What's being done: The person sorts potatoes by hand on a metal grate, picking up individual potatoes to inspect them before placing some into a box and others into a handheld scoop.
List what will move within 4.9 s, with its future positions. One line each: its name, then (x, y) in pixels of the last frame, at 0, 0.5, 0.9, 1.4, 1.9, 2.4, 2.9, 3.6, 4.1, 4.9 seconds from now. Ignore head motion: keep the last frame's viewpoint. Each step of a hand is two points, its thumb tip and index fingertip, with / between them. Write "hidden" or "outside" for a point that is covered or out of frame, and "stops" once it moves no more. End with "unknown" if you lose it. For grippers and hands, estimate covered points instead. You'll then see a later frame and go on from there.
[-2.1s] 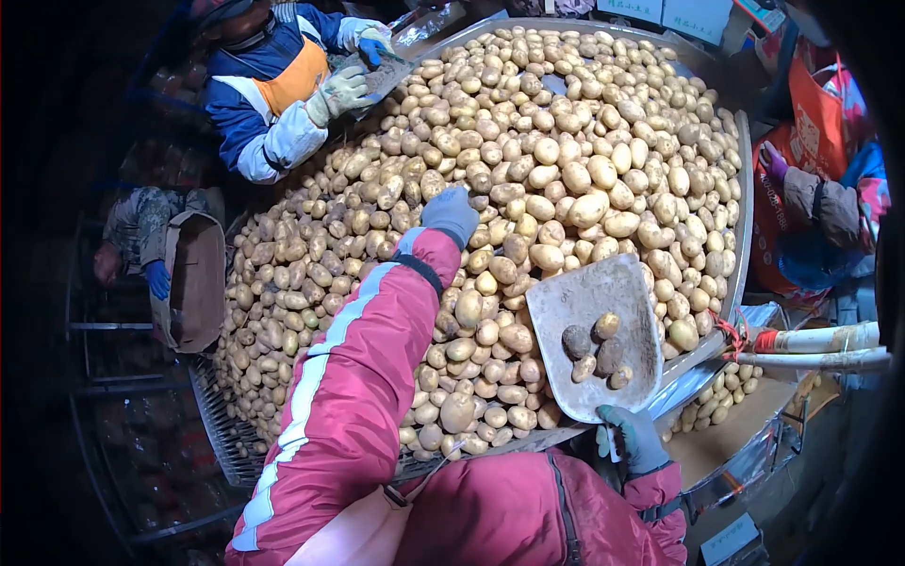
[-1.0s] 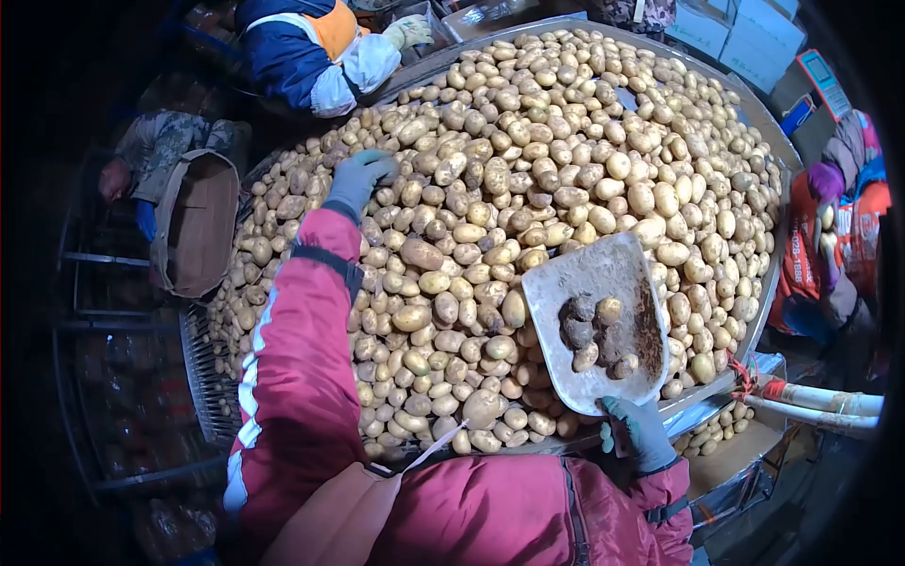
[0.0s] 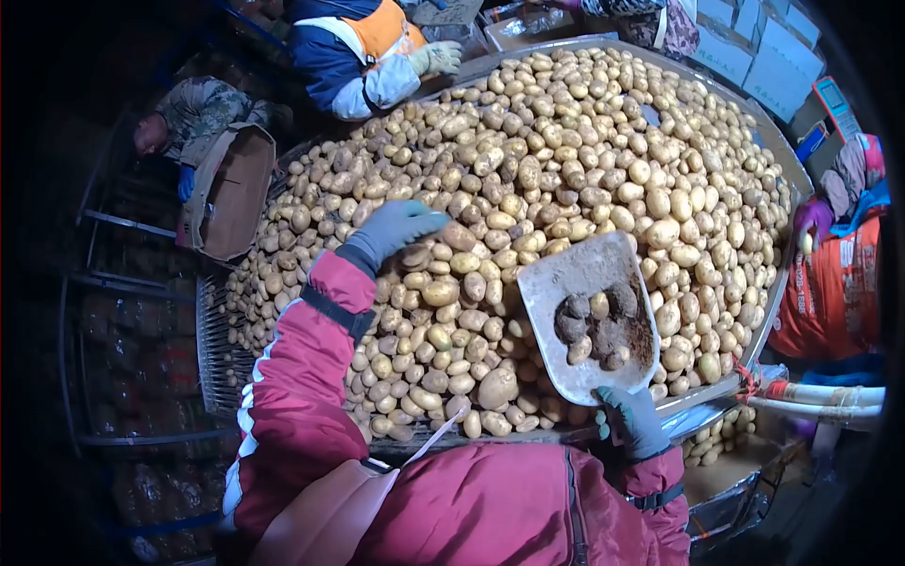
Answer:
white plastic scoop: (588, 320) (605, 342) (605, 348) (625, 358) (613, 361) (607, 341) (552, 317) (541, 294) (522, 292) (526, 311)
dark muddy potato: (622, 299) (639, 325) (637, 333) (658, 346) (646, 349) (639, 325) (582, 297) (573, 277) (552, 270) (550, 288)
mud-patched yellow potato: hidden hidden hidden hidden (583, 340) (582, 314) (523, 297) (512, 284) (490, 279) (492, 293)
left hand: (446, 228)/(437, 228) (514, 233)/(527, 228) (551, 266)/(559, 242) (511, 321)/(525, 287) (526, 306)/(526, 277) (437, 259)/(421, 230) (393, 217)/(376, 195) (385, 145)/(385, 140) (442, 187)/(450, 175) (381, 264)/(373, 251)
right hand: (601, 390)/(597, 392) (608, 408)/(602, 413) (606, 415)/(600, 418) (617, 420)/(612, 422) (615, 426)/(610, 424) (604, 408)/(600, 407) (561, 383)/(556, 387) (554, 357)/(552, 361) (542, 357)/(541, 361) (542, 370)/(536, 375)

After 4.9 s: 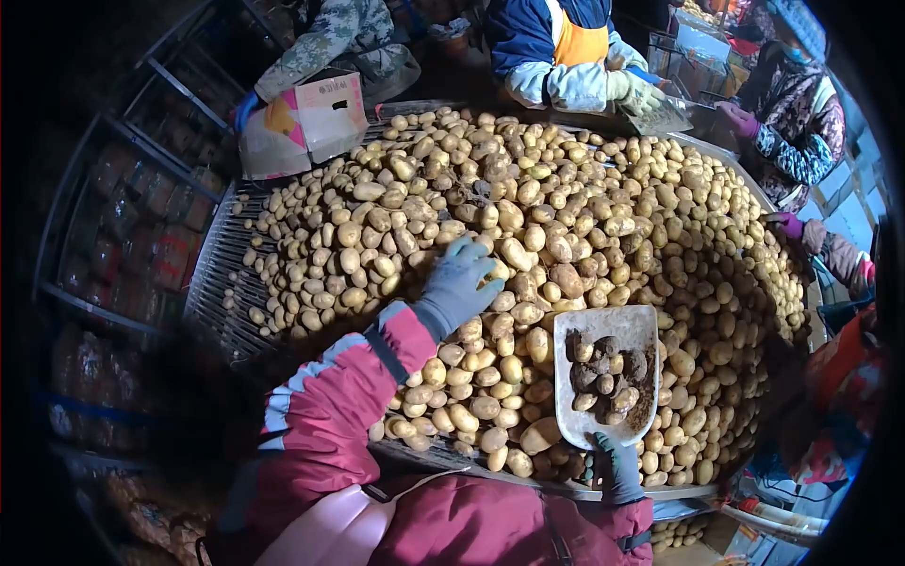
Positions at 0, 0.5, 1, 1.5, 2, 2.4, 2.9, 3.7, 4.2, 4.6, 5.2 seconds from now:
white plastic scoop: (605, 376) (609, 380) (605, 372) (604, 361) (610, 359) (602, 369) (606, 368) (526, 378) (508, 379) (501, 375) (538, 392)
dark muddy potato: (635, 365) (637, 371) (633, 359) (631, 354) hidden hidden hidden (558, 364) (537, 362) (529, 357) (569, 376)
mud-patched yellow potato: (581, 348) (586, 349) (578, 341) (578, 333) (584, 332) (578, 340) (585, 338) (488, 365) (468, 367) (462, 364) (505, 375)
dry plant stem: hidden (480, 191) (337, 302) hidden hidden hidden hidden hidden hidden hidden hidden
small blemished potato: hidden hidden hidden hidden hidden hidden hidden hidden (370, 206) (405, 221) (516, 354)
left hand: (498, 278)/(491, 259) (464, 193)/(477, 180) (313, 301)/(319, 287) (304, 442)/(307, 436) (338, 291)/(332, 272) (406, 220)/(393, 188) (411, 256)/(412, 231) (364, 204)/(356, 197) (367, 214)/(370, 197) (401, 238)/(409, 217) (438, 304)/(453, 267)
right hand: (601, 434)/(590, 435) (598, 437)/(586, 441) (598, 427)/(586, 430) (597, 420)/(590, 423) (595, 421)/(593, 420) (583, 428)/(578, 430) (585, 428)/(578, 429) (538, 447)/(538, 450) (526, 446)/(523, 441) (520, 440)/(520, 448) (545, 460)/(542, 462)

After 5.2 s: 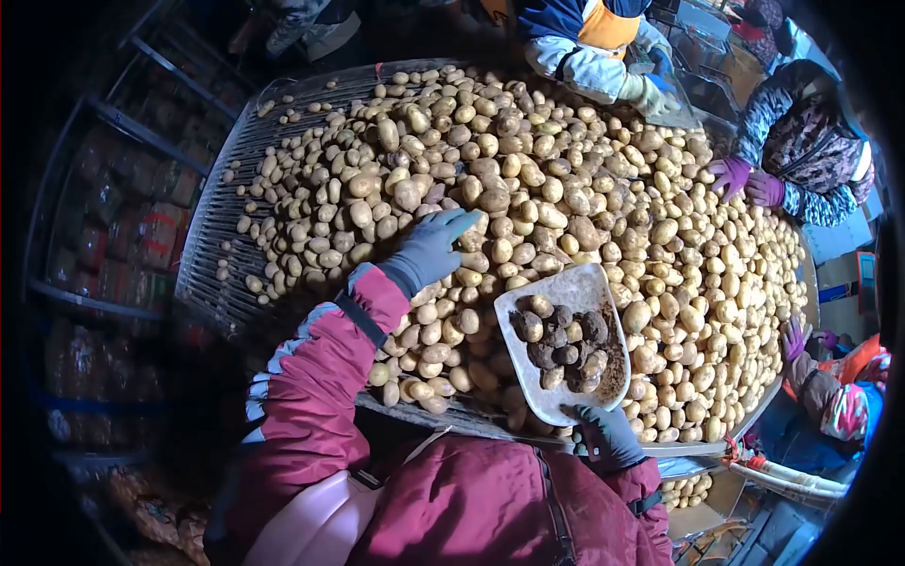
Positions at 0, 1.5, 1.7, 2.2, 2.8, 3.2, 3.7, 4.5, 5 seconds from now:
white plastic scoop: (563, 344) (563, 337) (566, 336) (566, 330) (564, 323) (518, 316) (503, 287) (469, 281) (485, 281)
mud-patched yellow potato: (529, 327) (529, 315) (530, 313) (529, 310) (525, 298) (483, 289) hidden hidden hidden
small blemished potato: (540, 306) (543, 298) (544, 296) (543, 292) (540, 282) (498, 274) hidden hidden (478, 240)
left hand: (458, 256)/(474, 216) (443, 226)/(443, 204) (452, 261)/(452, 237) (158, 267)/(134, 255) (263, 289)/(257, 276) (271, 245)/(273, 243) (180, 199)/(175, 198) (94, 253)/(117, 235) (171, 218)/(185, 219)
right hand: (574, 413)/(570, 416) (573, 395)/(567, 406) (574, 396)/(564, 401) (576, 390)/(568, 397) (566, 385)/(562, 394) (514, 384)/(511, 389) (489, 361)/(488, 358) (466, 345)/(458, 348) (478, 348)/(472, 349)

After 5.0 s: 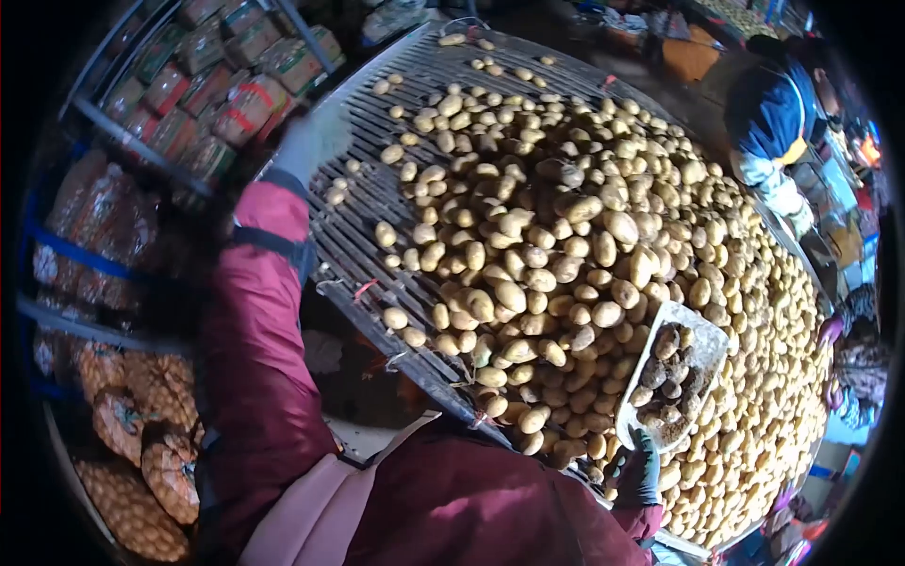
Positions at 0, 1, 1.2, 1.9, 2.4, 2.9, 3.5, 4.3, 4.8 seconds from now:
white plastic scoop: (673, 376) (672, 383) (672, 387) (671, 384) (653, 413) (689, 499) outside outside outside
dark muddy potato: hidden hidden hidden hidden (680, 409) (705, 504) hidden hidden hidden
mud-patched yellow potato: hidden (661, 352) (661, 358) (661, 351) (635, 382) (695, 473) hidden hidden hidden
small blemished potato: (684, 338) (680, 344) (680, 350) (680, 345) (653, 374) (709, 472) outside hidden hidden
oblong brownish potato: hidden hidden hidden (508, 134) (686, 368) (693, 518) outside hidden hidden
left hand: (325, 101)/(342, 113) (476, 149)/(471, 150) (490, 146)/(478, 139) (505, 122)/(513, 117) (686, 368)/(689, 355) (715, 442)/(713, 439) (680, 448)/(702, 438) (676, 447)/(702, 439) (684, 465)/(702, 449)
right hand: (643, 433)/(627, 427) (639, 439)/(626, 436) (637, 443)/(630, 439) (640, 434)/(625, 436) (631, 470)/(622, 473) (647, 545)/(643, 537) outside outside outside

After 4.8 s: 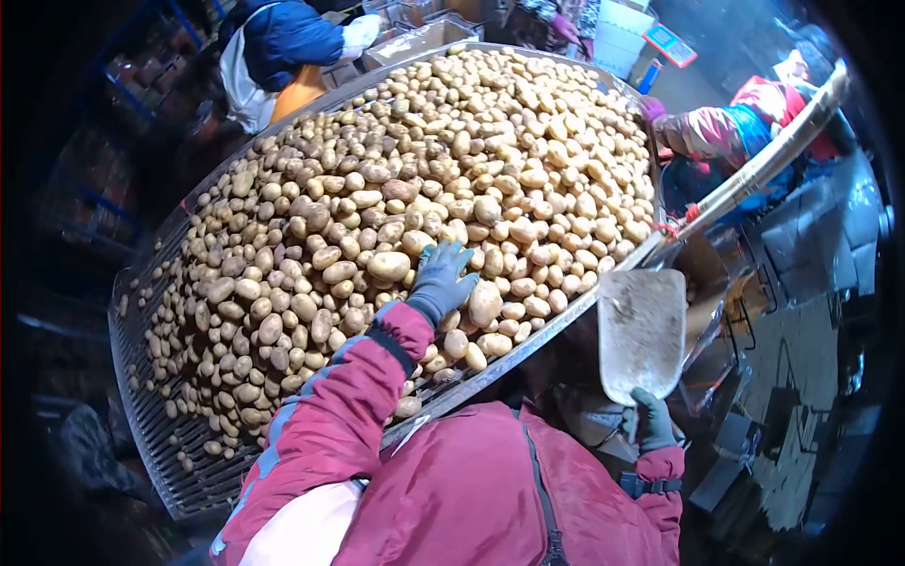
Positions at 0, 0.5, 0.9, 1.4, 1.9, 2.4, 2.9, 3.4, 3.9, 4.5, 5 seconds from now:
white plastic scoop: (642, 334) (587, 232) (589, 199) (568, 206) (566, 207) (562, 203) (540, 191) (523, 216) (502, 215) (514, 217) (509, 210)
greenish oval potato: hidden hidden hidden hidden hidden hidden hidden (332, 170) (422, 171) (531, 238) (515, 237)
left hand: (474, 278)/(469, 251) (382, 211)/(357, 189) (510, 174)/(487, 154) (343, 174)/(314, 171) (459, 185)/(442, 160) (365, 227)/(325, 222) (417, 192)/(404, 184) (334, 180)/(340, 172) (384, 157)/(383, 154) (396, 149)/(385, 143) (339, 156)/(323, 166)
right hand: (637, 391)/(630, 395) (598, 282)/(593, 287) (604, 244)/(599, 252) (585, 246)/(580, 257) (582, 249)/(580, 261) (577, 247)/(577, 259) (559, 241)/(556, 253) (557, 256)/(554, 266) (546, 248)/(542, 255) (553, 246)/(548, 252) (543, 243)/(540, 253)

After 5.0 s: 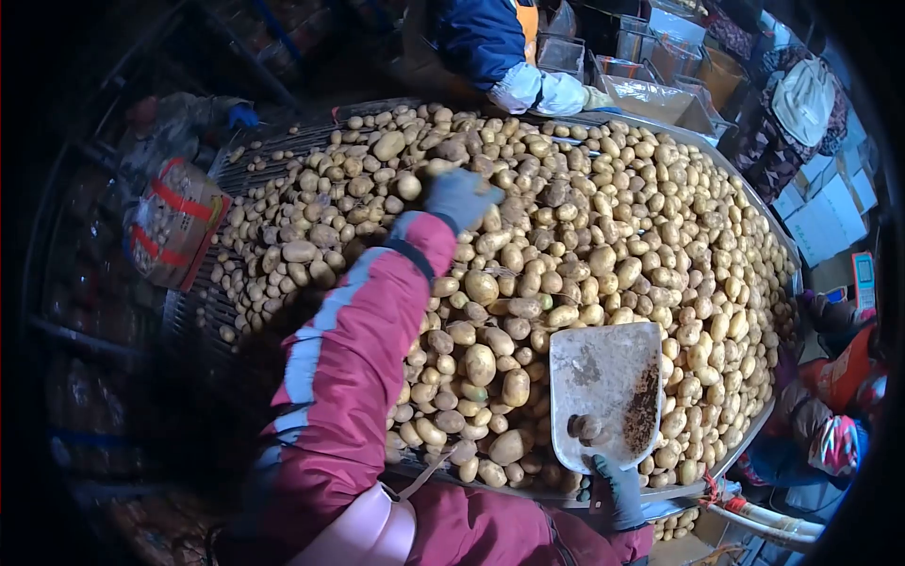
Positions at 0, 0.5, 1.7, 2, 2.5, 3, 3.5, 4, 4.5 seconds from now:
white plastic scoop: (605, 396) (610, 374) (610, 380) (611, 378) (602, 374) (595, 384) (602, 399) (587, 403) (572, 403)
greenish oval potato: (585, 426) (587, 393) (586, 397) (586, 396) (577, 392) (572, 404) (581, 419) (570, 424) (560, 427)
small brown potato: hidden hidden hidden hidden hidden hidden hidden (372, 233) (481, 312)
left hand: (497, 200)/(477, 194) (454, 173)/(443, 156) (496, 257)/(484, 228) (427, 264)/(416, 233) (423, 299)/(410, 264) (402, 301)/(401, 285) (407, 293)/(406, 284) (389, 258)/(393, 247) (463, 303)/(467, 287)
right hand: (597, 458)/(589, 456) (601, 437)/(594, 437) (597, 444)/(593, 443) (598, 442)/(594, 445) (596, 438)/(588, 441) (594, 449)/(590, 453) (598, 465)/(595, 459) (592, 466)/(587, 466) (585, 467)/(580, 461)

